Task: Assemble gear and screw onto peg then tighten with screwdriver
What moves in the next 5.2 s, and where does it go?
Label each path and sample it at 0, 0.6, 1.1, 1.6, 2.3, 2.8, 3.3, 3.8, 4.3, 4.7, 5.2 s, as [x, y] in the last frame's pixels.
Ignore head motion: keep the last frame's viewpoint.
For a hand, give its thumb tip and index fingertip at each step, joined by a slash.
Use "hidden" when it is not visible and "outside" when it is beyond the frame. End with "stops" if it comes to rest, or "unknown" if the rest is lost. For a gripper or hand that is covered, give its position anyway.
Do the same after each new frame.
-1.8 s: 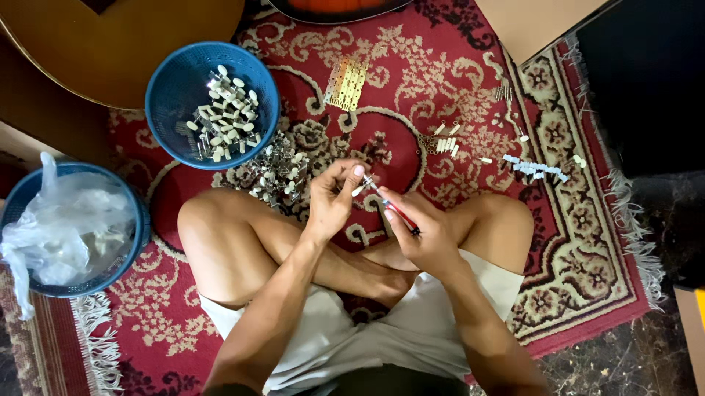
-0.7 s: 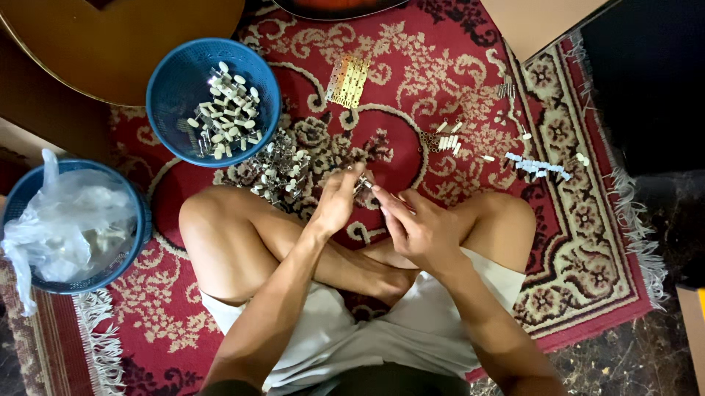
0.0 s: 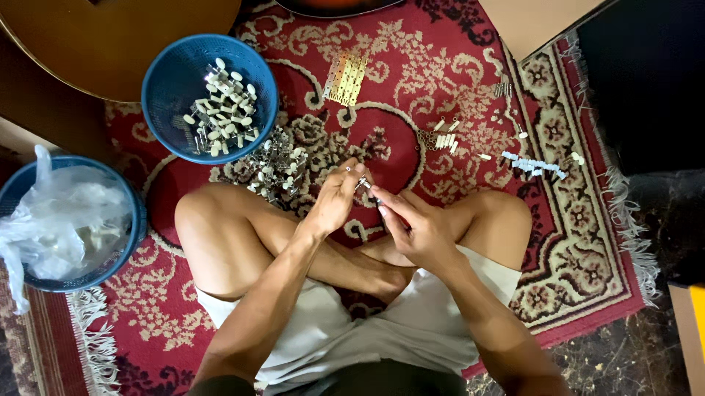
red-handled screwdriver: [383, 206] [388, 196] [388, 187] [393, 184] hidden hidden [394, 193] stops
silver tuner strip with cream knobs: [361, 183] [354, 184] [353, 163] [351, 165] [376, 179] [385, 184] [388, 187] [298, 163] [290, 165] [296, 167] [295, 174]
left hand: [361, 165]/[375, 195] [348, 139]/[349, 161] [346, 150]/[364, 149] [352, 159]/[353, 155] [362, 179]/[366, 168] [352, 171]/[365, 168] [380, 237]/[377, 227] [370, 239]/[362, 231] [377, 229]/[371, 218] [377, 236]/[367, 225] [378, 243]/[366, 225]
right hand: [379, 207]/[367, 195] [382, 202]/[376, 181] [385, 195]/[388, 182] [385, 180]/[388, 168] [379, 198]/[377, 193] [403, 185]/[399, 178] [405, 166]/[395, 163] [300, 152]/[293, 153] [293, 158]/[291, 160] [299, 163]/[298, 155] [288, 185]/[294, 157]

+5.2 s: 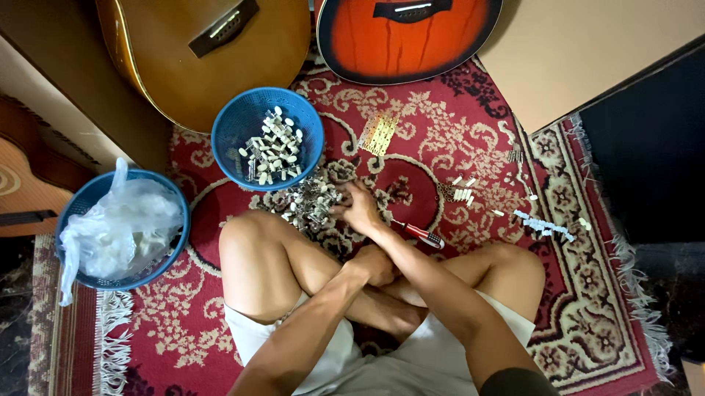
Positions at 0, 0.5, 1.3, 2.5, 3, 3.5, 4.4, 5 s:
bare metal tuner plate: [366, 132] [366, 132] [366, 132] hidden hidden hidden [373, 122] [396, 124]
left hand: [399, 279]/[388, 261] [406, 266]/[391, 253] [407, 264]/[395, 262] [415, 271]/[406, 258] [421, 266]/[408, 262] [407, 230]/[404, 228] [365, 126]/[361, 129] [393, 136]/[386, 133]
right hand: [324, 214]/[333, 190] [315, 211]/[325, 193] [398, 221]/[404, 214] [420, 251]/[420, 248] [425, 257]/[419, 231] [426, 242]/[424, 234] [433, 210]/[428, 218] [431, 214]/[426, 215]

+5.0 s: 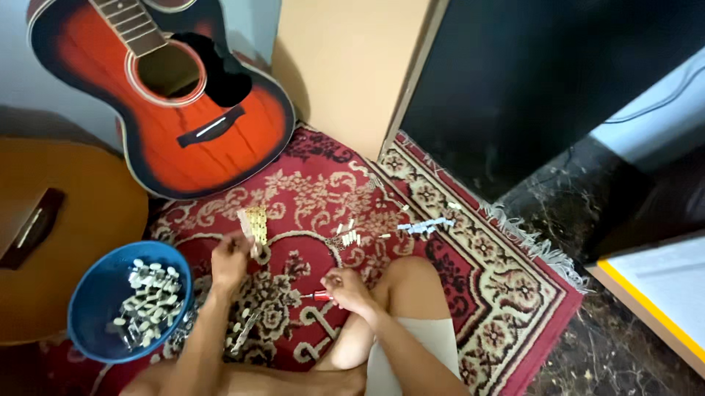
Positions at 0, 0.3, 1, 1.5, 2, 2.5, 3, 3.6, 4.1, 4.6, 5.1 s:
bare metal tuner plate: [247, 228] [247, 257] [255, 250] [249, 247] [259, 238] [262, 243] [262, 302] [276, 320] [254, 303] [275, 304] [276, 313]
tuning peg with cream knob: [404, 207] [404, 207] [404, 207] [404, 207] [385, 212] [357, 218] [291, 290] [305, 299] [304, 294] [289, 303] [289, 311]
left hand: [251, 238]/[246, 238] [252, 260]/[252, 264] [252, 256]/[255, 260] [258, 254]/[257, 253] [260, 248]/[259, 250] [267, 249]/[267, 245] [280, 316]/[281, 307] [278, 321]/[279, 308] [255, 292]/[268, 277] [275, 305]/[285, 288] [280, 314]/[289, 296]
right hand: [324, 281]/[321, 284] [325, 283]/[323, 281] [324, 283]/[325, 289] [357, 253]/[353, 250] [403, 206]/[405, 203] [356, 215]/[358, 212] [291, 296]/[286, 281] [310, 311]/[305, 294] [304, 301]/[306, 283] [288, 299]/[285, 302] [287, 311]/[288, 309]

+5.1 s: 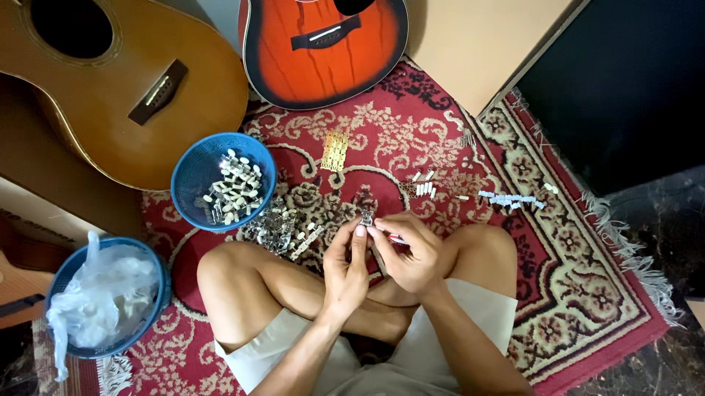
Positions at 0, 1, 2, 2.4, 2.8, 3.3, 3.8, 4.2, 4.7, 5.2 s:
bare metal tuner plate: [366, 221] [370, 232] [370, 242] [366, 249] [364, 247] [372, 239] [366, 242] [367, 242] [369, 247] [366, 242]
tuning peg with cream knob: [373, 227] [372, 234] [380, 250] [379, 254] [376, 256] [385, 248] [376, 254] [376, 257] [382, 255] [379, 251]
left hand: [359, 230]/[371, 216] [364, 240]/[372, 255] [363, 253]/[366, 268] [362, 262]/[365, 272] [358, 263]/[366, 274] [367, 254]/[373, 271] [360, 256]/[374, 279] [361, 258]/[372, 282] [363, 261]/[368, 280] [361, 258]/[368, 276]
right hand: [371, 226]/[374, 224] [375, 234]/[373, 230] [377, 250]/[376, 226] [373, 258]/[385, 245] [374, 260]/[384, 247] [379, 250]/[385, 237] [375, 256]/[383, 244] [376, 258]/[382, 247] [376, 258]/[384, 241] [376, 253]/[381, 238]

